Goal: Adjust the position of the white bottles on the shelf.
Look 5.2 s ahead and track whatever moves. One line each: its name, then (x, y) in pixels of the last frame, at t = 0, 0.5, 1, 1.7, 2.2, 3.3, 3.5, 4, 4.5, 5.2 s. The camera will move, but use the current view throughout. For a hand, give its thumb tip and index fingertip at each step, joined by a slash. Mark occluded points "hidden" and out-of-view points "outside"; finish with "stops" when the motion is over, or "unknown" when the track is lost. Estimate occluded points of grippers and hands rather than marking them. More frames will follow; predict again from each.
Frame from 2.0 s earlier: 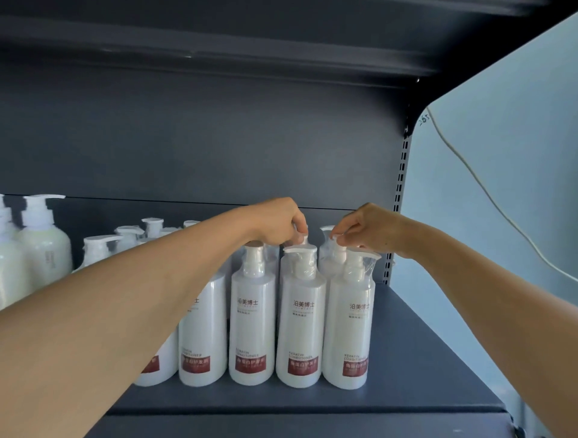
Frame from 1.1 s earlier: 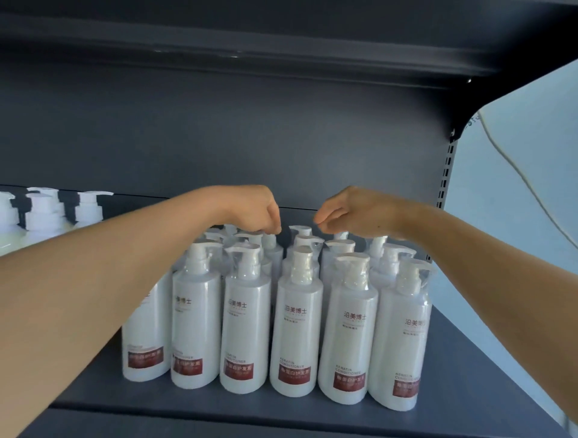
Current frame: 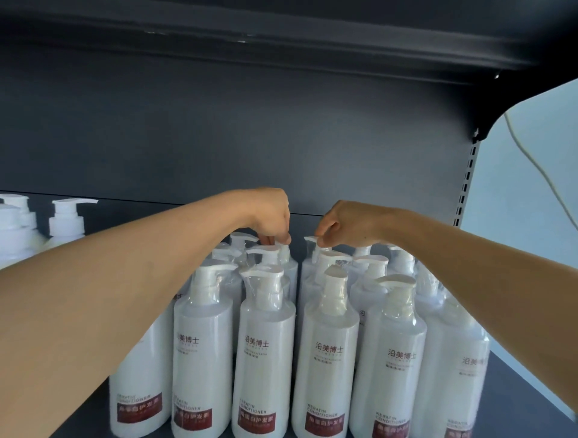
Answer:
white pump bottle with red label: (449, 375) (449, 375) (449, 375) (449, 375) (449, 375) (437, 357) (439, 360) (446, 378) stops
white pump bottle with red label: (141, 375) (141, 375) (141, 375) (141, 375) (141, 375) (141, 375) (141, 375) (141, 375) (131, 348) (135, 346)
white pump bottle with red label: (359, 256) (359, 256) (363, 253) (366, 256) (372, 253) hidden hidden hidden hidden hidden
left hand: (290, 239)/(283, 240) (284, 240)/(285, 241) (372, 238)/(368, 235) (360, 246)/(368, 250) (383, 232)/(376, 229) outside/(227, 368) outside/(225, 374) outside/(136, 384) (174, 416)/(117, 344) (160, 406)/(123, 364)
right hand: (317, 241)/(313, 242) (318, 243)/(313, 243) (392, 247)/(386, 247) (401, 254)/(388, 252) (415, 248)/(408, 227) (422, 436)/(449, 392) (420, 432)/(451, 393) outside/(464, 403) (236, 433)/(287, 392) (210, 429)/(257, 405)

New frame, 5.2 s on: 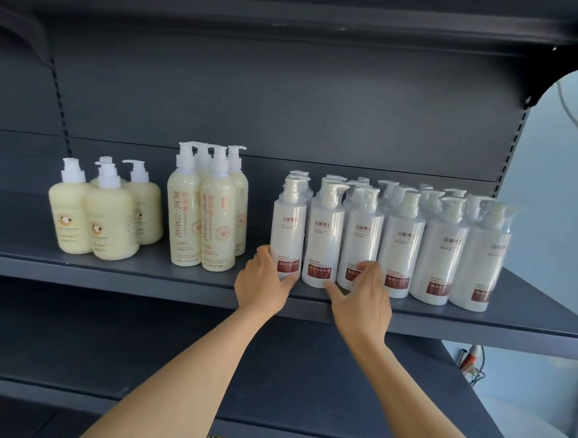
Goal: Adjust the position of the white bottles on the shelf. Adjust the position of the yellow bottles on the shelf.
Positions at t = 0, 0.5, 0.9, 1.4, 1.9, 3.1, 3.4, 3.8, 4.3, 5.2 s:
tall pale yellow pump bottle: (218, 216) (218, 216) (218, 216) (218, 216) (218, 216) (226, 217) (229, 217) (230, 217) (219, 215) (219, 215)
left hand: (296, 269)/(270, 247) (296, 269)/(270, 249) (296, 269)/(270, 249) (291, 273)/(272, 249) (246, 273)/(239, 248) (191, 251)/(189, 226) (190, 251)/(189, 225) (190, 252)/(189, 227) (144, 271)/(146, 235) (84, 236)/(83, 215)
right hand: (331, 278)/(357, 269) (321, 275)/(341, 277) (322, 274)/(340, 278) (322, 274)/(339, 279) (302, 264)/(308, 249) (208, 254)/(232, 240) (211, 255)/(232, 240) (209, 257)/(232, 240) (190, 252)/(204, 228) (101, 247)/(135, 232)

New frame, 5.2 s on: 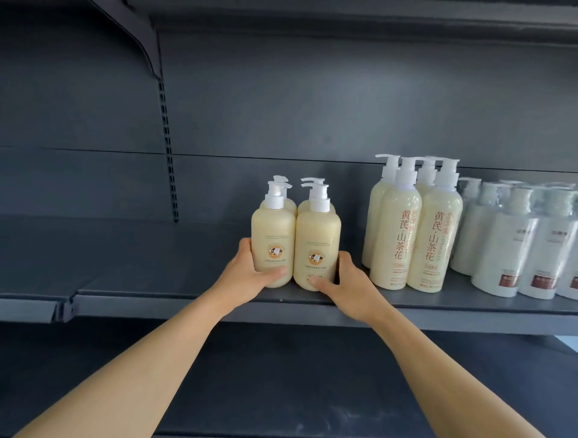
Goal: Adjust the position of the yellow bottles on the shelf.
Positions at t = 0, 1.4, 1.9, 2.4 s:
left hand: (287, 266)/(267, 242) (284, 269)/(271, 246) (288, 275)/(268, 247) (276, 295)/(256, 276)
right hand: (309, 277)/(325, 256) (308, 279)/(326, 254) (309, 282)/(330, 259) (368, 310)/(369, 281)

